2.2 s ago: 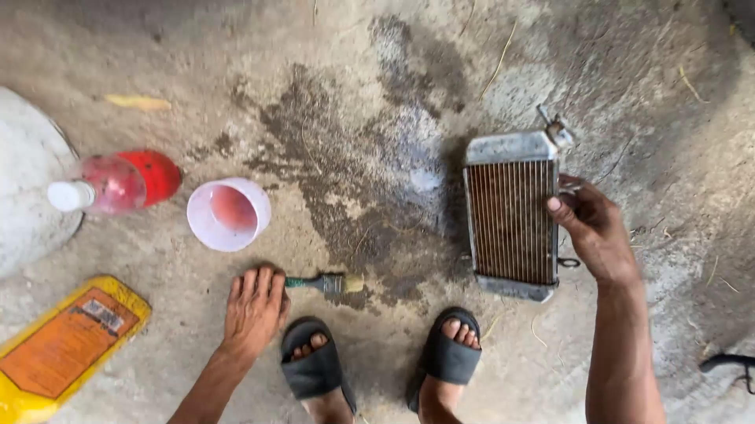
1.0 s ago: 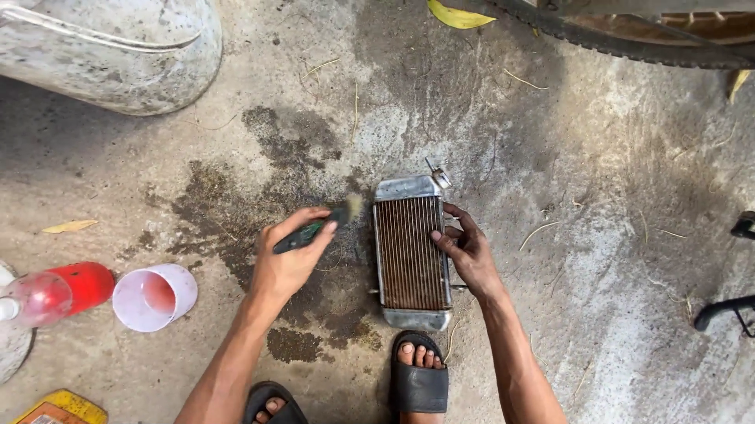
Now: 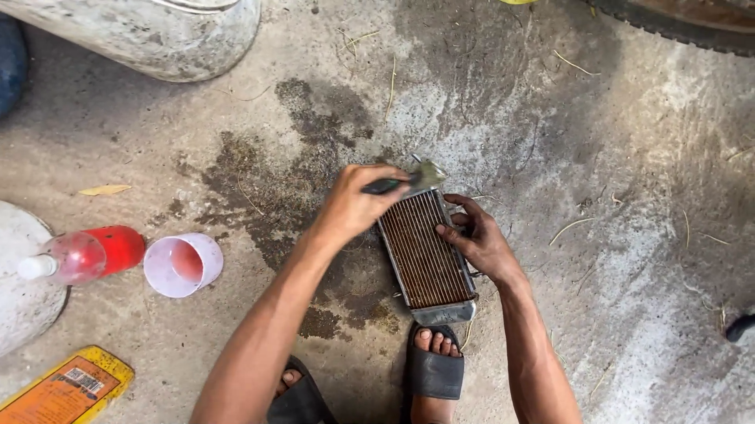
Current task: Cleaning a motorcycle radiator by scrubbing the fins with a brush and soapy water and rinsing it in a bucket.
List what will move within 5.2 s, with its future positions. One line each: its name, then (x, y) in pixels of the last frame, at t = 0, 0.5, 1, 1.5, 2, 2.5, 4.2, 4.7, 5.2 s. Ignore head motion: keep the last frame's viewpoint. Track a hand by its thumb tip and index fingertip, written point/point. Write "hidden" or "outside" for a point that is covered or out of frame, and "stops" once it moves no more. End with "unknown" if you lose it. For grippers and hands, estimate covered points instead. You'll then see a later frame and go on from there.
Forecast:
motorcycle radiator: (426, 250) (425, 252) (424, 254) (426, 261) (425, 251) (429, 250) (431, 207) (451, 181) (456, 176)
green-handled paintbrush: (403, 183) (357, 208) (349, 206) (420, 198) (382, 166) (418, 177) (287, 239) stops
yellow spray bottle: (65, 391) (65, 391) (65, 391) (65, 391) (65, 391) (65, 391) (65, 391) outside outside
left hand: (400, 195)/(402, 187) (363, 218)/(367, 211) (356, 220)/(359, 213) (415, 213)/(426, 203) (399, 191)/(408, 180) (409, 197)/(418, 186) outside/(167, 423) outside outside/(91, 375)
right hand: (437, 231)/(443, 197) (440, 232)/(447, 198) (437, 233)/(444, 199) (433, 234)/(444, 198) (441, 233)/(452, 196) (434, 231)/(446, 193) (457, 246)/(447, 220) (468, 217)/(452, 215) (474, 220)/(447, 218)

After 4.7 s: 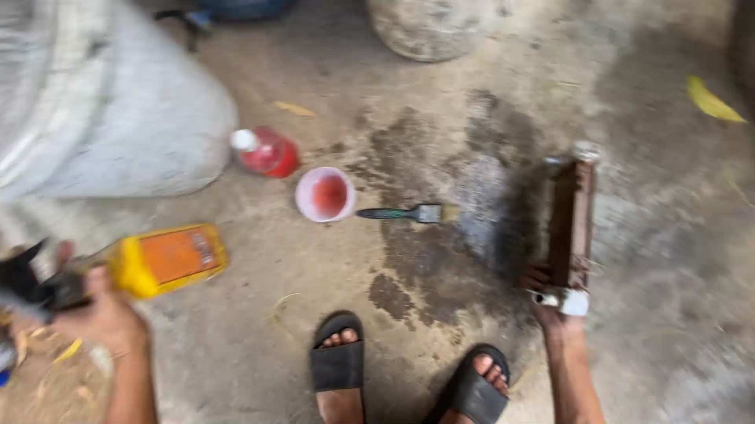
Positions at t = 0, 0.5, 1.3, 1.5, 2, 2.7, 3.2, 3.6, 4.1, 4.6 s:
motorcycle radiator: (572, 230) (580, 227) (564, 234) (556, 234) (577, 213) (589, 207) (566, 200) (562, 199) (564, 198) (579, 199)
yellow spray bottle: (153, 263) (238, 285) (371, 320) (369, 323) (354, 313) (366, 297) (376, 284) (383, 285) (377, 303) (370, 309)
left hand: (88, 263)/(62, 270) (253, 294)/(256, 233) (496, 352)/(518, 307) (494, 337)/(511, 297) (492, 291)/(503, 259) (542, 245)/(546, 204) (553, 274)/(572, 226) (559, 269)/(572, 223) (538, 294)/(553, 255) (520, 296)/(527, 260)
right hand: (573, 268)/(557, 260) (579, 273)/(552, 260) (600, 308)/(550, 283) (590, 307)/(545, 283) (562, 274)/(557, 266) (577, 284)/(579, 266) (565, 282)/(574, 263) (558, 282)/(567, 266) (563, 276)/(572, 264) (575, 279)/(582, 267)

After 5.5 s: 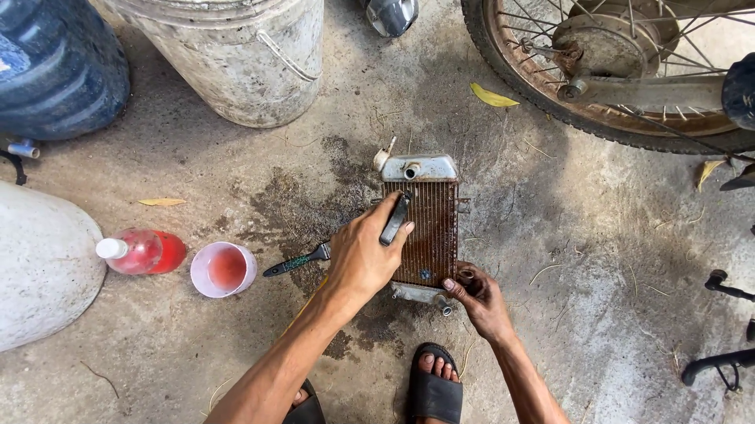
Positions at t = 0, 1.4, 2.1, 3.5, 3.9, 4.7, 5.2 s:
motorcycle radiator: (422, 230) (461, 241) (471, 247) (462, 226) (455, 239) (447, 245) (452, 247)
yellow spray bottle: hidden (294, 341) (293, 318) (333, 365) (326, 366) (311, 366) (325, 366)
left hand: (405, 228)/(394, 201) (409, 252)/(398, 223) (409, 226)/(400, 194) (473, 342)/(479, 286) (434, 269)/(425, 236) (442, 305)/(440, 275) (458, 335)/(458, 291)
right hand: (451, 283)/(451, 272) (460, 307)/(467, 308) (466, 316)/(464, 302) (469, 308)/(469, 309) (455, 301)/(457, 303) (450, 321)/(450, 318) (451, 324)/(455, 324)

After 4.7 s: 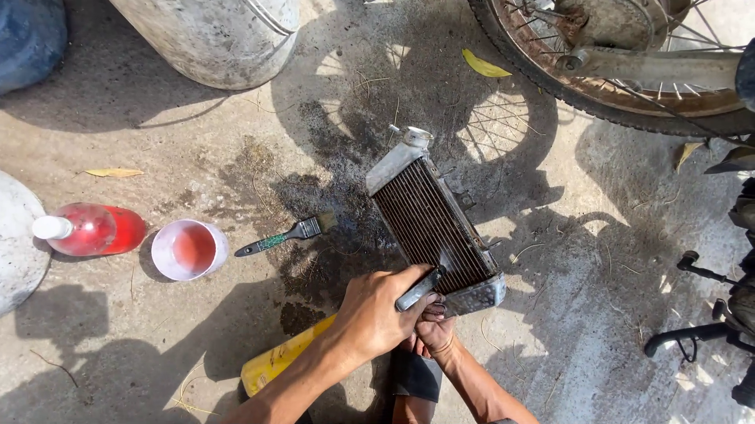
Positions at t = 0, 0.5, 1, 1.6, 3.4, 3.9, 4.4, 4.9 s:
motorcycle radiator: (433, 226) (438, 228) (433, 232) (435, 232) (431, 232) (448, 217) (402, 210) (393, 209)
green-handled paintbrush: (287, 234) (287, 234) (287, 234) (287, 234) (287, 234) (303, 234) (333, 233) (363, 266)
yellow spray bottle: (289, 356) (306, 355) (274, 362) (261, 353) (115, 364) stops
left hand: (430, 293)/(428, 262) (446, 326)/(447, 279) (413, 317)/(417, 278) (379, 260)/(369, 230) unknown
right hand: (434, 303)/(434, 300) (434, 307)/(439, 306) (433, 304)/(442, 306) (430, 305)/(409, 273) (491, 252)/(486, 246) (514, 246)/(502, 243) (470, 220)/(462, 230) (444, 249)/(462, 226)

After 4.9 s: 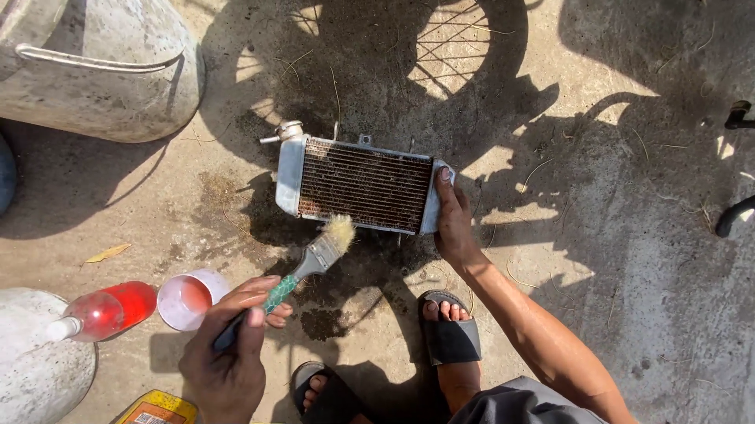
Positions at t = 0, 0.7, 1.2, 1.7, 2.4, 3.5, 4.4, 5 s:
motorcycle radiator: (363, 185) (303, 259) (313, 250) (323, 254) (322, 240) (309, 257) (325, 263) (320, 258)
green-handled paintbrush: (289, 283) (324, 281) (311, 256) (347, 288) (366, 301) (329, 256) (328, 264) (312, 288)
left hand: (250, 304)/(259, 296) (339, 264)/(347, 258) (334, 257)/(341, 254) (355, 260)/(362, 261) (373, 270)/(380, 272) (356, 244)/(362, 241) (364, 257)/(368, 254) (350, 279)/(354, 266)
right hand: (429, 207)/(444, 173) (382, 224)/(374, 231) (392, 216)/(395, 219) (387, 207)/(392, 211) (395, 198)/(391, 197) (392, 237)/(377, 222) (372, 274)/(379, 243) (400, 236)/(393, 228)

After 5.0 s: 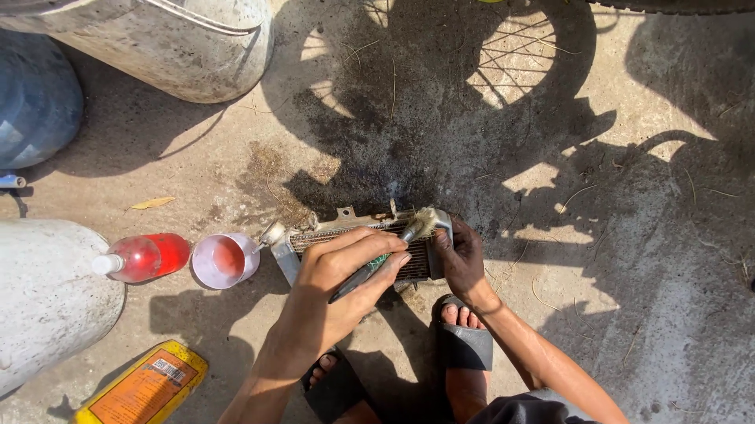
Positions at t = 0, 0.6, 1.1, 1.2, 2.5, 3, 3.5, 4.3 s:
motorcycle radiator: (354, 241) (366, 203) (388, 124) (392, 125) (423, 138) (421, 149) (425, 157) (429, 157)
green-handled paintbrush: (383, 257) (395, 299) (445, 280) (435, 287) (428, 295) (375, 271) (397, 275) (368, 266)
left hand: (400, 261)/(404, 250) (411, 295)/(416, 285) (443, 306)/(448, 281) (435, 303)/(441, 278) (419, 298)/(418, 285) (393, 277)/(387, 262) (396, 285)/(401, 276) (377, 274)/(379, 259)
right hand: (437, 234)/(429, 225) (452, 203)/(434, 206) (439, 197)/(426, 189) (439, 195)/(427, 189) (437, 197)/(429, 194) (438, 211)/(436, 202) (448, 204)/(448, 204) (456, 205)/(457, 202)

